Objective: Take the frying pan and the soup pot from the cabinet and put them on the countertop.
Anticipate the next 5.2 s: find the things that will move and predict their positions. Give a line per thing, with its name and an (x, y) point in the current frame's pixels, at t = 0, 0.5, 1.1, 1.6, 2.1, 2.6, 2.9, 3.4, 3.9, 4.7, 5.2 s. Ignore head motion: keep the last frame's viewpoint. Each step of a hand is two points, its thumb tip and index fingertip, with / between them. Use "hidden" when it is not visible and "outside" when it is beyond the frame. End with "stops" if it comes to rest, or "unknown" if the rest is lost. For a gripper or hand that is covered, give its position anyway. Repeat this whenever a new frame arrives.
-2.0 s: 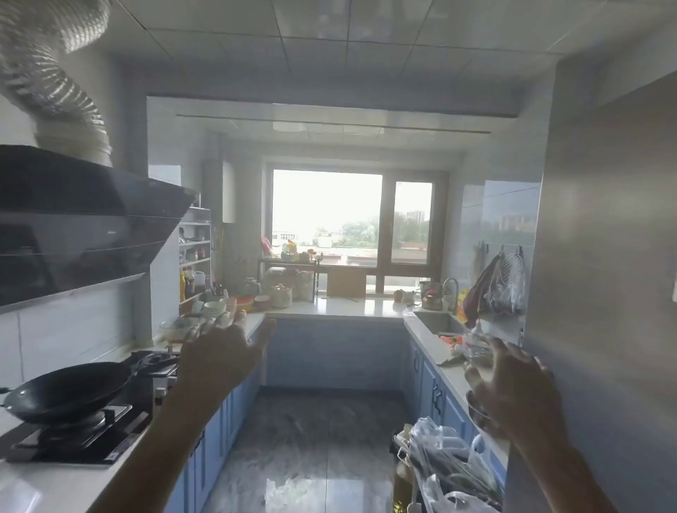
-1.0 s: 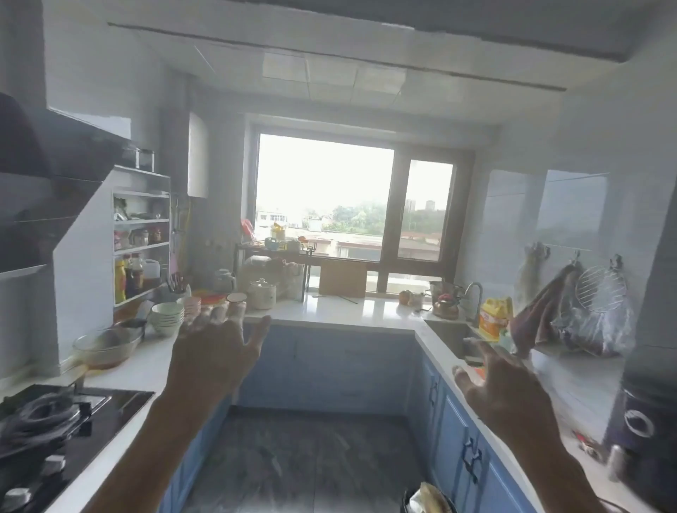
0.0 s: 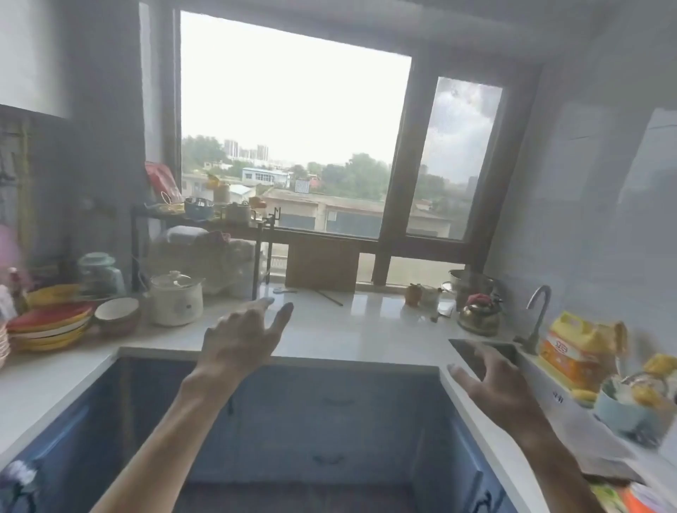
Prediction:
blue drawer with wire rack: (336, 400) (336, 400) (336, 400) (336, 401) (342, 429) (342, 467) (345, 487) (343, 474) stops
black frying pan: hidden hidden hidden hidden (276, 437) (276, 437) (276, 437) (276, 437) (276, 437) (290, 488) (301, 477)
left hand: (291, 302)/(276, 293) (331, 361)/(332, 360) (336, 406)/(333, 402) (333, 410)/(333, 412) (337, 443)/(336, 447) (339, 489)/(342, 490) (339, 509)/(341, 511) (348, 509)/(347, 500) (310, 397)/(311, 394) (280, 420)/(284, 410) (289, 407)/(291, 396)
right hand: (448, 366)/(453, 342) (384, 373)/(382, 368) (346, 408)/(347, 403) (345, 411)/(342, 410) (349, 446)/(347, 444) (355, 492)/(353, 486) outside (361, 511)/(359, 499) (375, 405)/(372, 401) (334, 426)/(333, 419) (347, 418)/(345, 409)

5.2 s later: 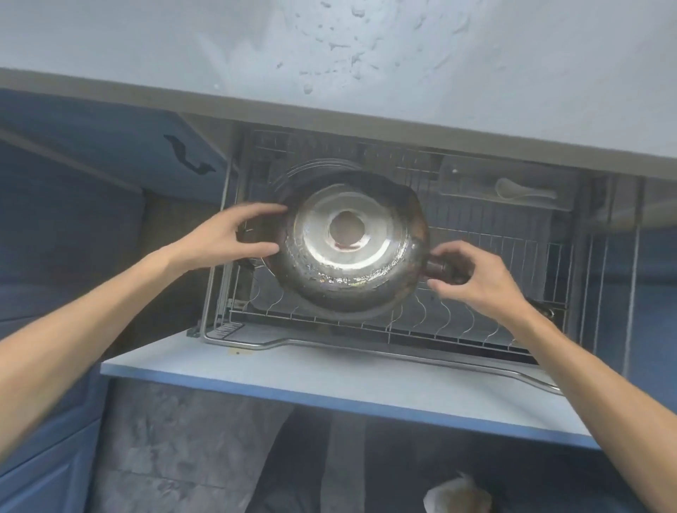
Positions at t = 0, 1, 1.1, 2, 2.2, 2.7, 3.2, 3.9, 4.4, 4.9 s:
black frying pan: (345, 243) (387, 42) outside outside stops
steel two-handled soup pot: (323, 169) (323, 169) (323, 169) (323, 169) (323, 169) (332, 231) (407, 301) outside outside outside
left hand: (282, 250)/(290, 211) outside outside (226, 130)/(223, 103) (274, 254)/(270, 227) (266, 246)/(257, 227) (255, 255)/(271, 222) outside outside outside
right hand: (428, 286)/(429, 258) (635, 37)/outside (605, 6)/outside (463, 103)/(461, 103) (415, 221)/(410, 211) (412, 228)/(407, 210) (567, 337)/(568, 326) outside outside outside

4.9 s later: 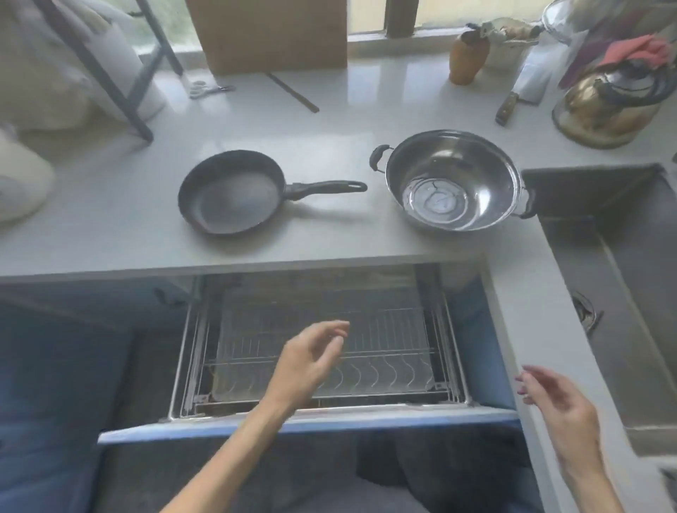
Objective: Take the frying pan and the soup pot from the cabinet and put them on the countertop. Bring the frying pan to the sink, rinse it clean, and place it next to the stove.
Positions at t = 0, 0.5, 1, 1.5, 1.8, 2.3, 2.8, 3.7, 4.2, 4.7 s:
blue drawer with wire rack: (323, 415) (323, 415) (313, 413) (311, 374) (313, 340) (311, 296) (312, 288) hidden hidden hidden
black frying pan: (233, 193) (233, 193) (233, 193) (233, 193) (233, 193) (233, 193) (233, 193) (238, 201) (222, 202) (442, 107)
left hand: (342, 339)/(352, 326) outside (312, 447)/(310, 434) (310, 401)/(310, 396) (310, 361)/(311, 361) (309, 311)/(311, 312) (309, 293)/(310, 295) (181, 190)/(186, 183) (183, 184)/(192, 176) (380, 53)/(404, 37)
right hand: (528, 387)/(518, 369) outside (322, 444)/(323, 431) (320, 399)/(320, 396) (318, 361)/(320, 358) (316, 311)/(320, 310) (316, 296)/(318, 294) (293, 194)/(291, 182) (284, 169)/(282, 157) (539, 132)/(557, 105)

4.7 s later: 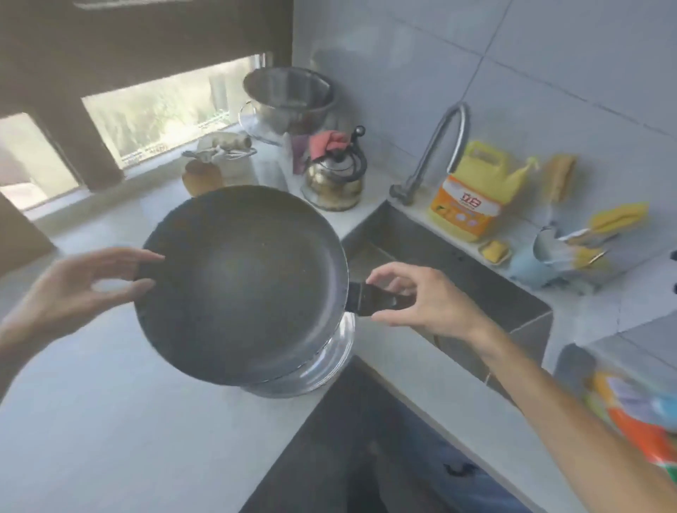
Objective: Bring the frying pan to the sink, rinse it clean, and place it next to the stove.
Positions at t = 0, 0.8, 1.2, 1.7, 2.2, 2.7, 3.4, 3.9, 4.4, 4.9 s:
black frying pan: (242, 286) (388, 296) (375, 307) (379, 309) (378, 307) (376, 308) (395, 287) (376, 287) (401, 275) (379, 289)
left hand: (126, 279)/(151, 255) (369, 266)/(375, 262) (355, 276)/(362, 271) (417, 193)/(409, 189) (396, 197)/(397, 195) (367, 277)/(369, 270) (368, 277)/(369, 265) (369, 240)/(374, 239) (371, 263)/(378, 259) (365, 250)/(370, 254)
right hand: (374, 319)/(367, 286) (448, 314)/(450, 301) (429, 321)/(430, 310) (427, 324)/(428, 311) (427, 323)/(429, 309) (428, 327)/(429, 317) (454, 285)/(452, 273) (432, 312)/(430, 298) (458, 290)/(458, 277) (438, 301)/(436, 291)

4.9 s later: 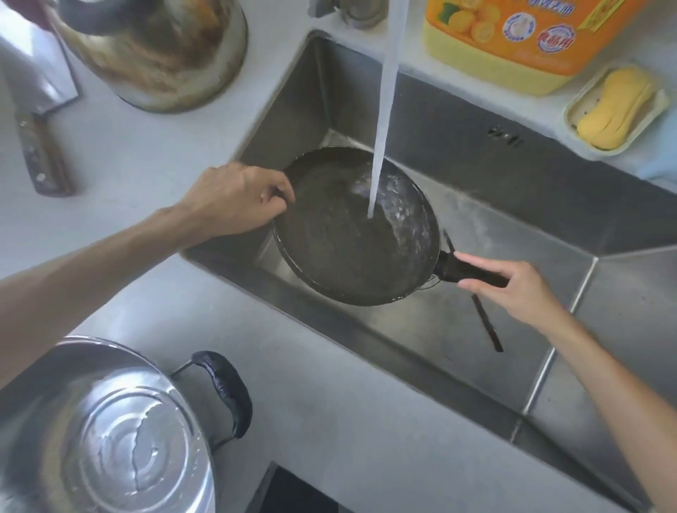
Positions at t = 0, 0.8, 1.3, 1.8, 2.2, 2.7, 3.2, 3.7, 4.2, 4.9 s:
black frying pan: (357, 225) (352, 226) (396, 181) (368, 239) (365, 229) (362, 231) (362, 231) (370, 226) (386, 194) (385, 196)
left hand: (276, 198)/(295, 200) (282, 181)/(301, 177) (301, 191)/(322, 176) (295, 220)/(314, 223) (302, 220)/(306, 205) (327, 89)/(326, 74) (315, 37)/(311, 44) (314, 216)/(303, 205) (317, 180)/(323, 184) (303, 151)/(321, 131)
right hand: (459, 285)/(454, 256) (452, 291)/(444, 261) (508, 253)/(512, 223) (466, 283)/(461, 253) (447, 274)/(447, 252) (439, 278)/(439, 254) (439, 277)/(439, 253) (452, 269)/(455, 243) (495, 247)/(505, 226) (430, 273)/(426, 258)

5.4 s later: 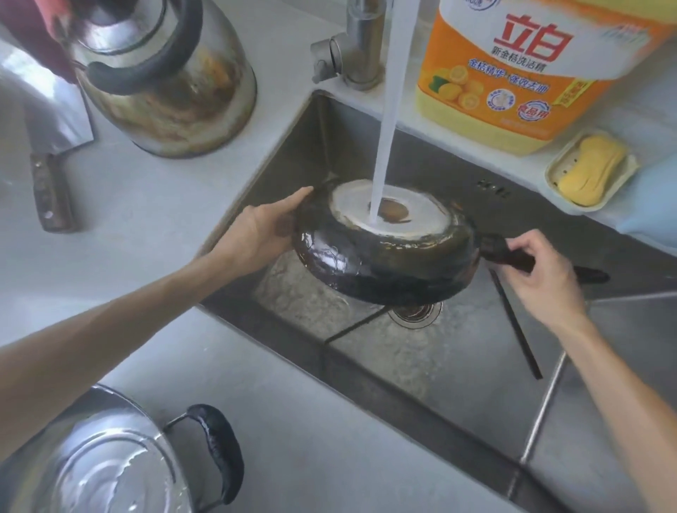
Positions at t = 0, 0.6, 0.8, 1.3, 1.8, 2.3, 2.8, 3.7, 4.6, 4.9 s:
black frying pan: (385, 239) (367, 243) (365, 242) (384, 250) (374, 251) (360, 249) (368, 245) (365, 272) (362, 279) (360, 277)
left hand: (298, 237)/(313, 185) (310, 204)/(315, 162) (286, 253)/(295, 191) (322, 236)/(334, 168) (283, 260)/(298, 205) (297, 224)/(303, 169) (276, 292)/(285, 200) (298, 249)/(291, 264) (317, 82)/(314, 65) (343, 79)/(343, 54)
right hand: (492, 264)/(503, 252) (433, 296)/(445, 287) (465, 268)/(477, 259) (453, 307)/(471, 301) (491, 265)/(498, 251) (436, 299)/(449, 292) (490, 267)/(499, 255) (450, 312)/(450, 283) (438, 320)/(442, 299) (437, 319)/(442, 298)

